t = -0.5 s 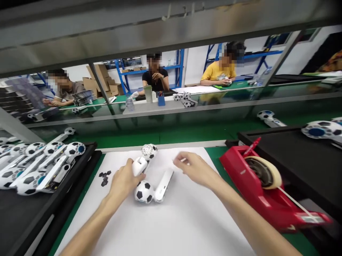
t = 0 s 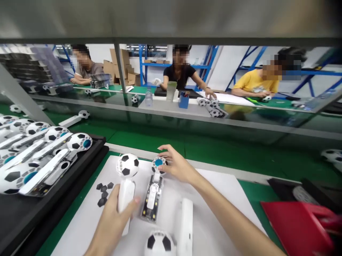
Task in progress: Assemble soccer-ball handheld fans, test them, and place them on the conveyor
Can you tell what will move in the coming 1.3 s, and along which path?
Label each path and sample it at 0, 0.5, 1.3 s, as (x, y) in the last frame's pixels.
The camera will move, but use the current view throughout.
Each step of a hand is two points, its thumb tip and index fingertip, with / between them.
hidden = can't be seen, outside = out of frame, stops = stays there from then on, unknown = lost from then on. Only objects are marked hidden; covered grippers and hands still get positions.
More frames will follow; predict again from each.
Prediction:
soccer-ball handheld fan: (127, 185) (128, 191) (162, 225)
left hand: (138, 191)/(132, 194) (135, 198)/(131, 196) (149, 234)/(153, 195)
right hand: (158, 168)/(159, 151) (164, 160)/(171, 169) (161, 161)/(165, 165)

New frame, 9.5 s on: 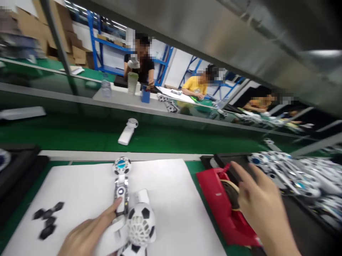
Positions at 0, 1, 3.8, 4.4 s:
soccer-ball handheld fan: (129, 229) (76, 205) (87, 193) (95, 168)
soccer-ball handheld fan: (121, 186) (116, 189) (122, 68) hidden
soccer-ball handheld fan: (128, 131) (128, 131) (128, 131) (180, 132)
left hand: (113, 236)/(119, 211) (88, 211)/(72, 209) (90, 204)/(81, 198) (100, 175)/(102, 158)
right hand: (236, 183)/(227, 166) (115, 195)/(120, 195) (120, 90)/(118, 85) (170, 131)/(172, 132)

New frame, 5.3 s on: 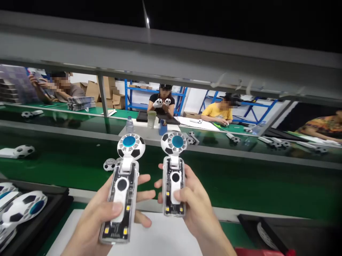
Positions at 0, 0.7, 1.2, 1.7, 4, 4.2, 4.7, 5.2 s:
soccer-ball handheld fan: (123, 185) (124, 180) (125, 181) (124, 182) (143, 172) (161, 183) stops
soccer-ball handheld fan: (174, 174) (168, 176) (165, 177) (164, 178) outside outside outside outside
soccer-ball handheld fan: (111, 165) (111, 165) (111, 165) (111, 165) (111, 165) (111, 165) (168, 164) (100, 217)
left hand: (126, 194)/(135, 173) (133, 202)/(136, 167) (134, 202)/(138, 170) (135, 200)/(139, 171) (144, 161)/(139, 155) (162, 166)/(159, 157) (177, 172)/(171, 161) (136, 214)/(122, 189)
right hand: (173, 192)/(167, 164) (164, 194)/(167, 160) (162, 186)/(167, 159) (161, 187)/(165, 160) outside/(221, 247) outside outside outside

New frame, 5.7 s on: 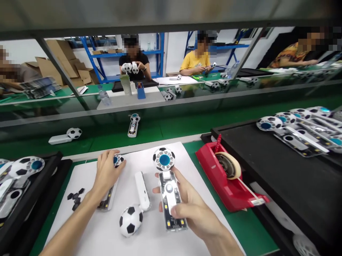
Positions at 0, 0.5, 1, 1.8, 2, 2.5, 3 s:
soccer-ball handheld fan: (169, 188) (138, 205) (129, 207) (126, 230) (128, 238) (128, 249) outside
left hand: (125, 159)/(120, 154) (138, 183)/(135, 174) (128, 234)/(127, 213) (154, 247)/(142, 218) outside/(154, 225) outside/(162, 226) outside/(117, 231)
right hand: (174, 216)/(163, 168) (145, 231)/(141, 172) (135, 173)/(132, 176) (81, 183)/(92, 208) (74, 200)/(93, 220) (87, 214)/(97, 229) (85, 223)/(96, 224)

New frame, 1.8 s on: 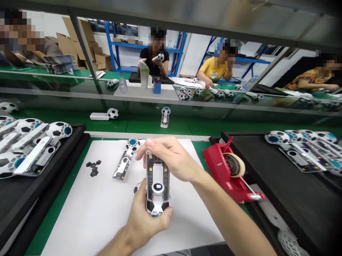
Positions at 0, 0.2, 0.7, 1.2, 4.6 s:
soccer-ball handheld fan: (158, 186) (159, 192) (157, 200) (138, 203) (169, 251)
left hand: (170, 208)/(160, 187) (180, 217)/(171, 193) (189, 227)/(179, 194) (141, 201)/(146, 188) unknown
right hand: (144, 138)/(139, 162) (132, 151)/(139, 170) (130, 168)/(137, 179) (137, 170)/(135, 177) outside

